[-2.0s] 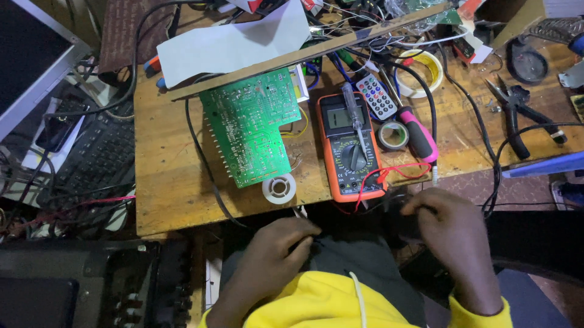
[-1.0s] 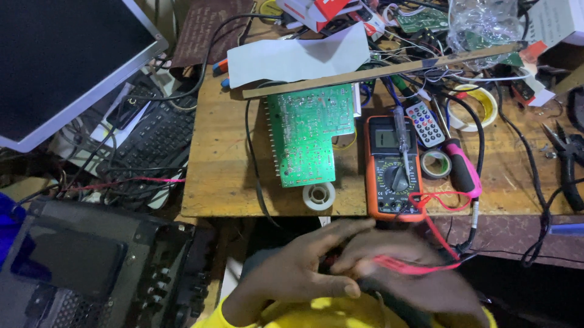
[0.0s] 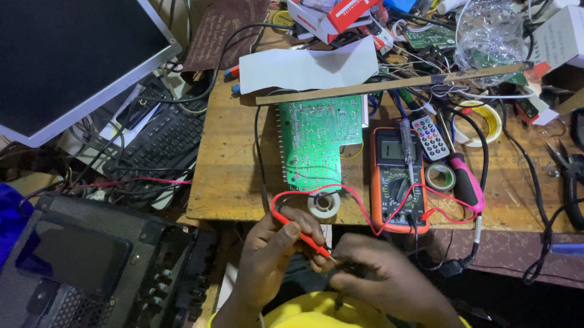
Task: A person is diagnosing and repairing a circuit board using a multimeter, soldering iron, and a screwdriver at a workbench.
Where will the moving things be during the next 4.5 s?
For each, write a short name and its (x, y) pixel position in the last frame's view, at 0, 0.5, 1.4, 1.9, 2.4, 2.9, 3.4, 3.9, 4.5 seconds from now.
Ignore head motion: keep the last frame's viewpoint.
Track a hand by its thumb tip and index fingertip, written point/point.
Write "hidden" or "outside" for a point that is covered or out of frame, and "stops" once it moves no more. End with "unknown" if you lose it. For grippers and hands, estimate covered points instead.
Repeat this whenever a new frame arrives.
red multimeter probe: (302, 235) (309, 233) (286, 135) (295, 131) (298, 127) (300, 126) (302, 126) (302, 132) (298, 130)
black multimeter probe: (359, 270) (393, 256) (420, 142) (360, 128) (354, 131) (353, 133) (354, 136) (351, 137) (347, 137)
left hand: (295, 226)/(307, 231) (303, 232)/(318, 196) (296, 138)/(299, 126) (299, 138)/(302, 121) (301, 139)/(306, 126) (302, 141)/(308, 126) (302, 139)/(308, 125) (304, 144)/(309, 131) (301, 150)/(314, 143)
right hand: (330, 280)/(319, 270) (396, 267)/(374, 276) (402, 133)/(414, 130) (351, 125)/(346, 115) (345, 127)/(340, 118) (343, 132)/(336, 125) (344, 135)/(338, 126) (340, 136)/(333, 129) (335, 138)/(326, 126)

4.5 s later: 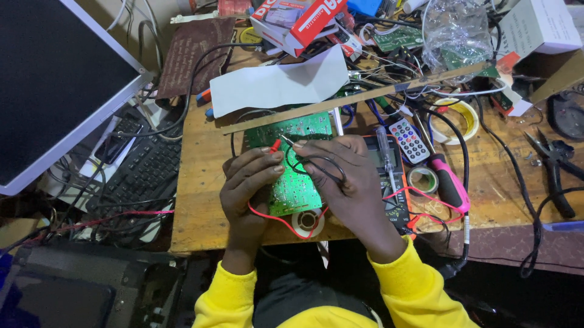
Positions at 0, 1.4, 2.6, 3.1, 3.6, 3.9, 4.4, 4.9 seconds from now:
right hand: (304, 164)/(293, 154) (304, 165)/(293, 153) (313, 161)/(307, 154) (318, 156)/(310, 150) (316, 159)/(309, 152) (309, 162)/(303, 154) (310, 160)/(306, 153) (308, 170)/(299, 151)

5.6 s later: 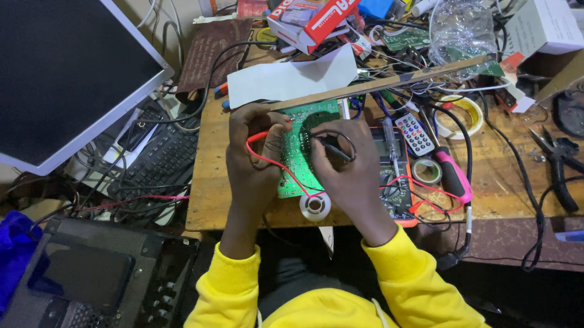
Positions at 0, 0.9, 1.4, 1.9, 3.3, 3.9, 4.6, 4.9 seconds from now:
red multimeter probe: (269, 132) (265, 134) (266, 134) (259, 145) (266, 143) stops
left hand: (280, 123)/(270, 105) (269, 128)/(256, 121) (269, 127)/(258, 121) (263, 137)/(251, 131) (267, 137)/(259, 129) (266, 139)/(258, 131) (269, 140)/(260, 135) (272, 141)/(261, 138)

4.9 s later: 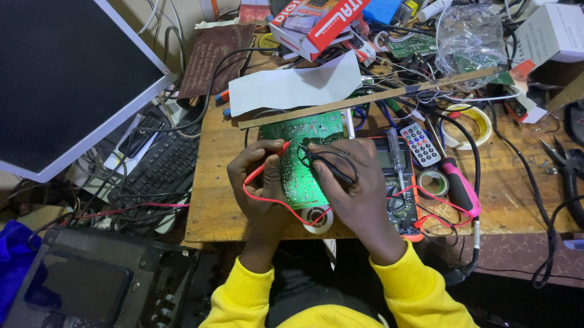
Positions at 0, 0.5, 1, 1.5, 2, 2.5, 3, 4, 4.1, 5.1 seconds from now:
black multimeter probe: (328, 167) (330, 167) (332, 168) (349, 172) (341, 180) (338, 181) stops
left hand: (272, 156)/(261, 153) (271, 155)/(260, 155) (273, 155)/(261, 154) (273, 156)/(262, 155) (277, 158)/(271, 156) stops
right hand: (316, 162)/(309, 150) (316, 164)/(309, 152) (317, 165)/(309, 150) (340, 167)/(334, 156) (329, 174)/(321, 168) (325, 172)/(316, 168) (321, 174)/(313, 169) stops

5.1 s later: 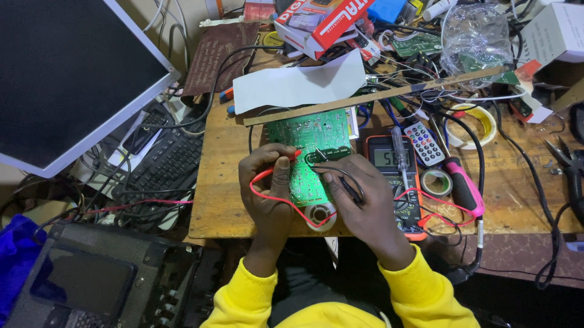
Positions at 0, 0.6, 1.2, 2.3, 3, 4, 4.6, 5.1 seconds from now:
red multimeter probe: (277, 166) (278, 167) (278, 166) (279, 167) (302, 183) (303, 182) (303, 184) (297, 187)
black multimeter probe: (340, 179) (342, 180) (342, 179) (360, 169) (357, 190) (349, 190) (352, 191) (354, 200)
left hand: (282, 156)/(276, 155) (281, 157)/(275, 156) (283, 157)/(275, 157) (284, 157)/(277, 157) (319, 180)/(318, 172) (312, 181)/(320, 171) (313, 183)/(321, 176) (311, 183)/(312, 180)
right hand: (328, 172)/(316, 168) (328, 174)/(314, 171) (328, 174)/(316, 170) (356, 163)/(344, 154) (345, 184)/(352, 176) (336, 187)/(340, 182) (342, 188)/(345, 181) (344, 196)/(349, 198)

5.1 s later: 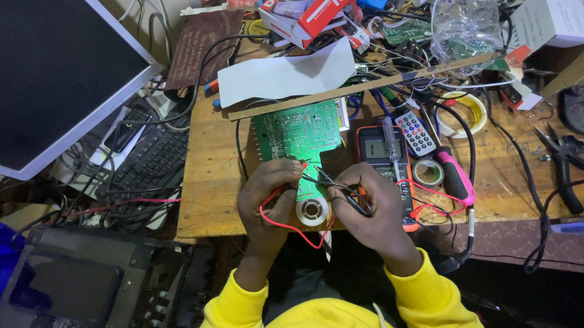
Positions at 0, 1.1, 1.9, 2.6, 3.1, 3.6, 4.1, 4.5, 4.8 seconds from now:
red multimeter probe: (286, 183) (291, 182) (290, 183) (290, 182) (287, 183) (292, 196) stops
black multimeter probe: (345, 194) (344, 195) (347, 195) (347, 195) (345, 195) (363, 194) (358, 195) (361, 192) (362, 191)
left hand: (300, 178)/(301, 175) (304, 181)/(301, 175) (300, 180)/(300, 176) (303, 181)/(302, 176) (298, 178)/(299, 173) (304, 193)/(309, 187) stops
right hand: (335, 190)/(339, 192) (333, 194)/(340, 196) (331, 189)/(339, 196) (332, 191)/(340, 196) (336, 201)/(343, 200) (349, 189)/(356, 189) (344, 192)/(346, 187) (346, 186)/(348, 184) (346, 183)/(349, 182)

